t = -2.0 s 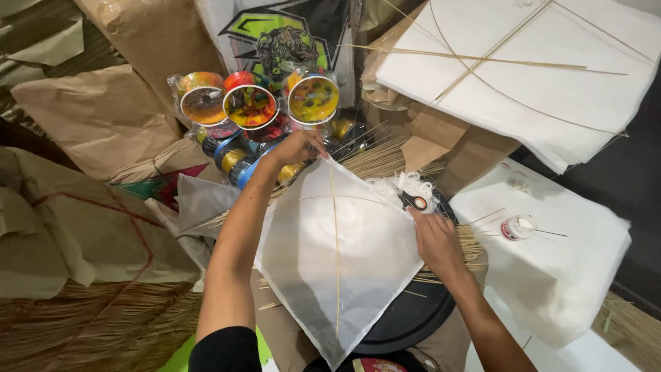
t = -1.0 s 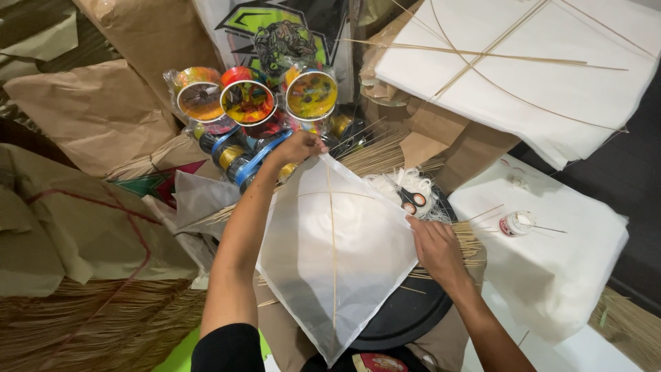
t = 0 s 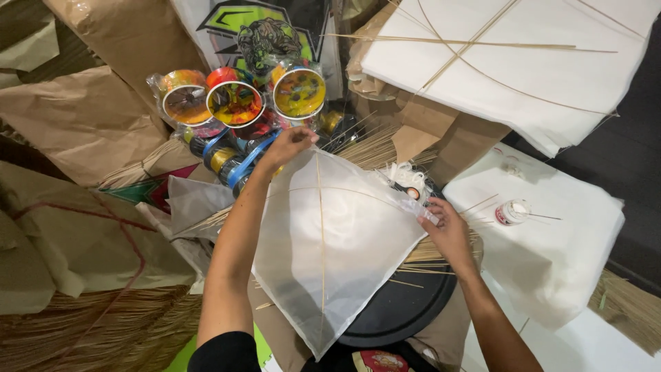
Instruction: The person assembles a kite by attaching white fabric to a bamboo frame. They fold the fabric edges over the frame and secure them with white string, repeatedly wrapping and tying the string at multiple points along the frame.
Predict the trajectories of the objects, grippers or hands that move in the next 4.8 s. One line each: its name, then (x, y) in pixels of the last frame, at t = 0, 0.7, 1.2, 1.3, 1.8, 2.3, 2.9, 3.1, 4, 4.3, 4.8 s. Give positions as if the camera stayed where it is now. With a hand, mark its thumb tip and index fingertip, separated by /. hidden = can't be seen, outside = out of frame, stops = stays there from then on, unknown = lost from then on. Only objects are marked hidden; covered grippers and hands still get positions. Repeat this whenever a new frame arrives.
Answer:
white fabric kite with bamboo frame: (326, 239) (320, 242) (320, 241) (320, 242) (316, 248) (315, 248) (312, 250) (313, 250) (319, 252) stops
left hand: (316, 143)/(316, 137) (361, 195)/(368, 185) (355, 191)/(360, 189) (354, 192)/(359, 191) (347, 197)/(355, 197) (344, 201)/(353, 198) (391, 227)/(388, 220) (385, 223)/(382, 217) (356, 209)/(363, 195) (363, 217)/(373, 194) (366, 212)/(362, 207)
right hand: (420, 220)/(428, 201) (416, 228)/(420, 207) (415, 233)/(410, 218) (413, 235)/(409, 221) (419, 230)/(420, 216) (407, 240)/(409, 218) (410, 238)/(415, 221) (410, 240)/(416, 221) (417, 241)/(425, 219) stops

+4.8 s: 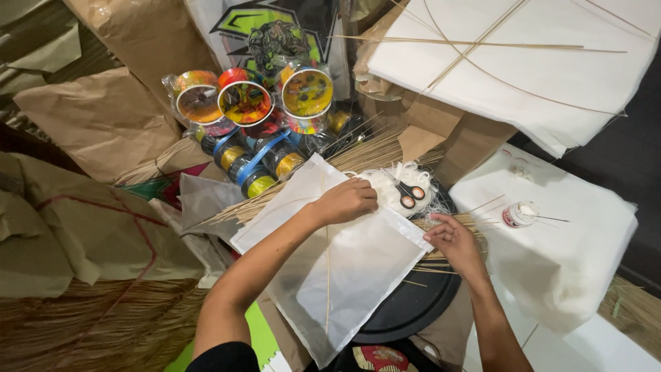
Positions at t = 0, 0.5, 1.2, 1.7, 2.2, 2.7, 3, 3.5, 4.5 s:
left hand: (373, 212)/(370, 208) (383, 221)/(385, 212) (382, 217)/(383, 214) (374, 209)/(374, 206) (353, 184)/(355, 179) (332, 165)/(336, 161) (326, 158)/(329, 151) (330, 155)/(330, 153) (326, 146)/(325, 148)
right hand: (426, 241)/(430, 217) (423, 244)/(427, 219) (407, 235)/(410, 211) (404, 234)/(404, 210) (411, 235)/(411, 210) (412, 236)/(413, 210) (412, 236)/(413, 209) (414, 233)/(415, 209) (418, 236)/(423, 213)

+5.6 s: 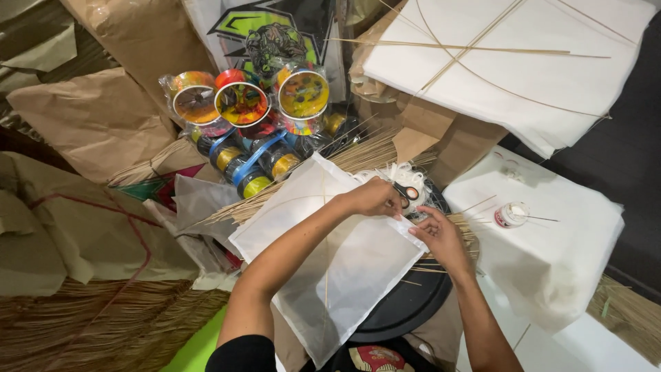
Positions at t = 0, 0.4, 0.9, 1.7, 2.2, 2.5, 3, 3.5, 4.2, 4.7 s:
white fabric kite with bamboo frame: (325, 251) (324, 249) (324, 250) (331, 248) (330, 241) (329, 236) (325, 233) (319, 235) (295, 183) (302, 213)
left hand: (395, 217)/(399, 215) (391, 210)/(394, 209) (389, 212)/(391, 207) (338, 170)/(341, 168) (321, 158)/(323, 149) (314, 148)/(314, 137) (299, 147)/(298, 138) (268, 155)/(266, 153) (198, 222)/(199, 224) (264, 292)/(260, 290)
right hand: (411, 233)/(418, 209) (419, 235)/(426, 211) (420, 237)/(427, 211) (425, 238)/(430, 213) (426, 231)/(433, 209) (425, 226)/(431, 209) (419, 216)/(420, 206) (408, 210)/(407, 203) (423, 204)/(418, 189) (411, 239)/(392, 237)

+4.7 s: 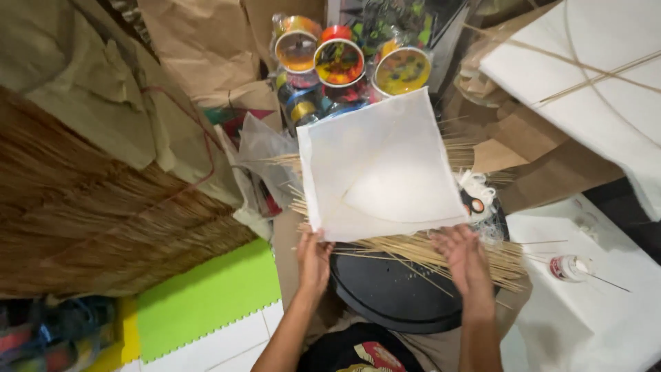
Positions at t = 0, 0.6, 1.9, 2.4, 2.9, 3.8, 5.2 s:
white fabric kite with bamboo frame: (380, 170) (403, 178) (419, 184) (413, 184) (406, 185) stops
left hand: (321, 228)/(316, 225) (376, 248)/(382, 255) (384, 226)/(389, 246) (357, 213)/(365, 231) (342, 210)/(350, 224) (308, 195)/(320, 206) (413, 256)/(428, 250)
right hand: (479, 234)/(458, 226) (401, 251)/(402, 241) (421, 268)/(425, 262) (422, 273)/(426, 266) (421, 273)/(426, 266) (430, 274)/(434, 264) (477, 258)/(487, 249)

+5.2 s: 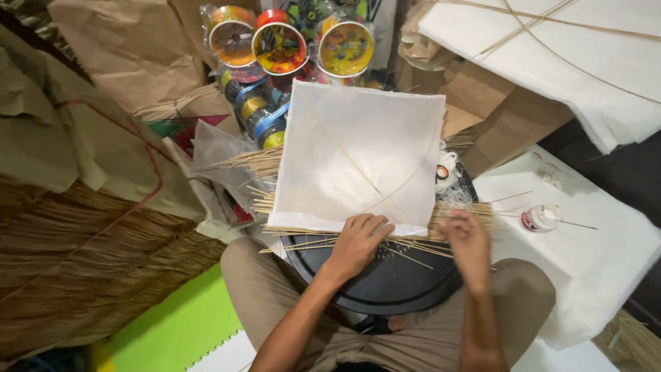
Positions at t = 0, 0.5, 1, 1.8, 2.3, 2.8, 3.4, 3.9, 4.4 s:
left hand: (380, 234)/(394, 225) (402, 241)/(411, 220) (401, 230)/(413, 220) (415, 227)/(421, 223) (414, 228)/(419, 223) stops
right hand: (443, 224)/(452, 212) (544, 214)/(551, 219) (527, 219)/(546, 216) (483, 224)/(500, 206) (428, 225)/(423, 219) (431, 221)/(432, 215) (430, 220)/(429, 208) (427, 231)/(419, 220) (442, 225)/(440, 202)

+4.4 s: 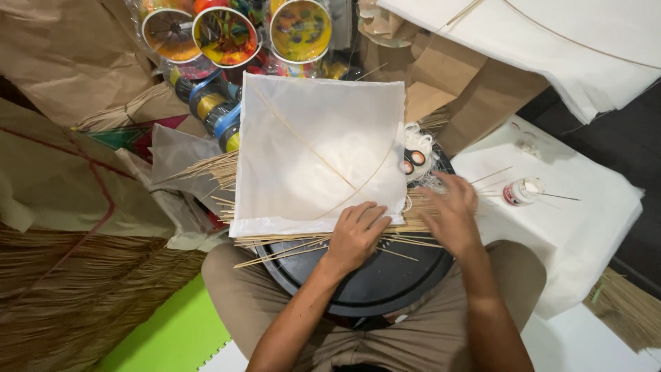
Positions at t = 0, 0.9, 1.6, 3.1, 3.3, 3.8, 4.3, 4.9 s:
white fabric kite with bamboo frame: (321, 155) (325, 157) (324, 157) (329, 167) (330, 169) stops
left hand: (388, 223)/(390, 217) (389, 223)/(394, 220) (394, 231)/(390, 223) (414, 108)/(421, 108) (422, 110)/(418, 116) stops
right hand: (419, 213)/(416, 191) (407, 215)/(418, 186) (512, 199)/(529, 191) (426, 141)/(431, 124) (423, 141)/(430, 123) (420, 135)/(428, 120) (418, 137)/(425, 135) (417, 142)/(422, 141)

